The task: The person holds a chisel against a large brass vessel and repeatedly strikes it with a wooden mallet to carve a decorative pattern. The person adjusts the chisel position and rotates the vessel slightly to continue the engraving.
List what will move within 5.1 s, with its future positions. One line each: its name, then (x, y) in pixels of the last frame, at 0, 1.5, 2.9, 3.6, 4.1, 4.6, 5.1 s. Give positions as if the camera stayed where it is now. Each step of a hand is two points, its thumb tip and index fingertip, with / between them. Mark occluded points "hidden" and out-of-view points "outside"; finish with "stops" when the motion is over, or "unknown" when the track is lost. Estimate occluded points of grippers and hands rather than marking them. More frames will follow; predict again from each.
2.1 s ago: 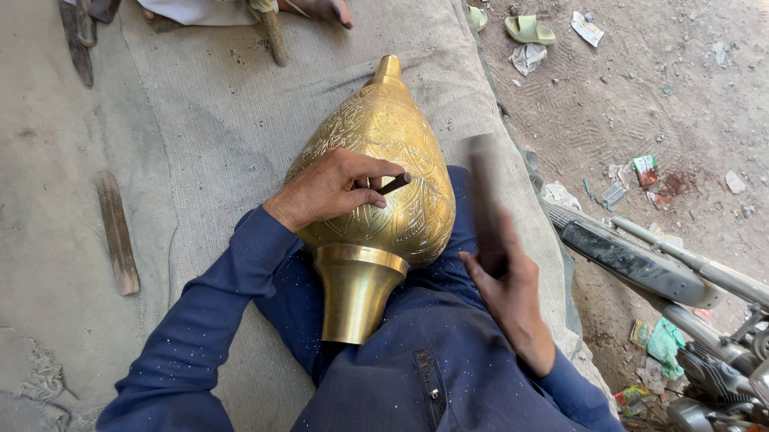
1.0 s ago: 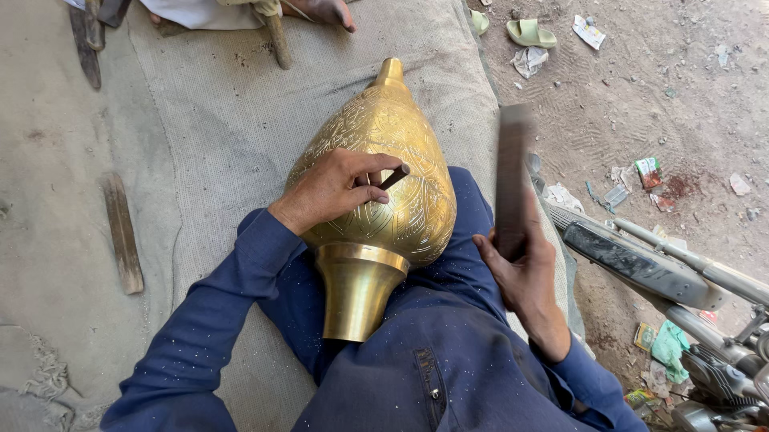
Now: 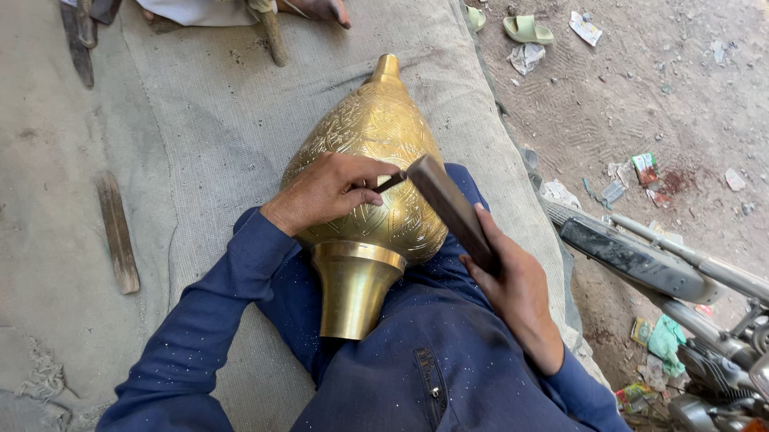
dark metal chisel: (390, 181) (387, 192) (391, 192) (383, 180) (388, 185) (391, 196) (385, 200)
flat wooden mallet: (454, 214) (493, 220) (496, 213) (462, 214) (515, 197) (476, 219) (448, 231)
left hand: (380, 202)/(400, 167) (377, 207)/(396, 178) (378, 209)/(398, 176) (379, 205)/(389, 170) (382, 207)/(394, 171) (381, 211)/(400, 180) (378, 212)/(398, 184)
right hand: (461, 268)/(483, 211) (463, 270)/(497, 217) (463, 266)/(494, 219) (460, 266)/(485, 214) (467, 257)/(498, 206) (459, 269)/(501, 215) (457, 276)/(488, 223)

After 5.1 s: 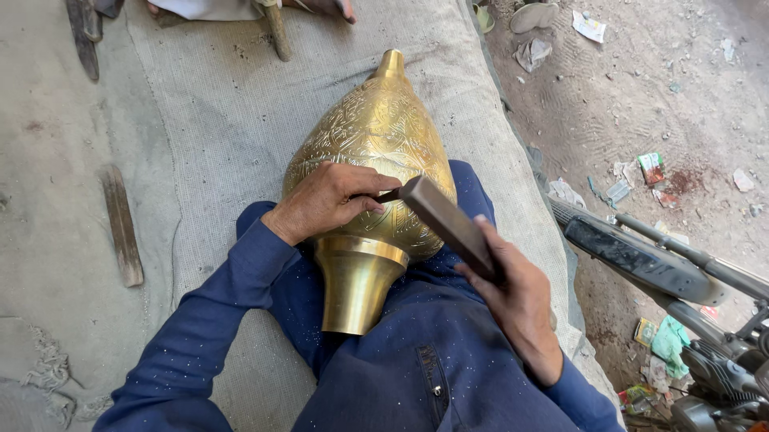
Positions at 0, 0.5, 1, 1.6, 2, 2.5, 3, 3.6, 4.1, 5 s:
flat wooden mallet: (451, 228) (467, 209) (470, 204) (481, 220) (493, 225) (493, 208) (499, 203) (453, 228) (454, 226) (469, 201)
left hand: (381, 208)/(401, 180) (385, 200)/(393, 166) (385, 208)/(401, 174) (382, 211)/(400, 181) (378, 211)/(398, 187) (385, 205)/(388, 173) (386, 207)/(397, 176) (383, 212)/(398, 185) (373, 207)/(381, 181) (384, 210)/(391, 182)
right hand: (459, 273)/(491, 220) (460, 257)/(492, 201) (463, 262)/(498, 201) (464, 267)/(509, 211) (462, 270)/(499, 215) (465, 259)/(505, 200) (467, 259)/(503, 200) (463, 273)/(495, 217) (458, 277)/(485, 226) (465, 249)/(485, 222)

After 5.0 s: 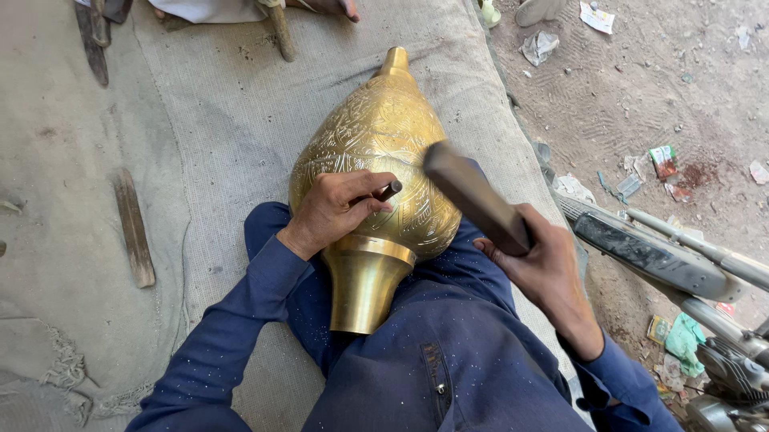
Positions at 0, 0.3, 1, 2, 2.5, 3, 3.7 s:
dark metal chisel: (387, 192) (393, 190) (387, 202) (377, 189) (386, 194) (391, 202) (389, 208)
flat wooden mallet: (476, 198) (497, 205) (495, 234) (448, 224) (506, 189) (471, 220) (453, 233)
right hand: (472, 246)/(493, 218) (469, 251)/(494, 232) (466, 259)/(494, 235) (471, 269)/(481, 209) (480, 246)/(504, 187) (469, 259)/(504, 201) (471, 263)/(493, 211)

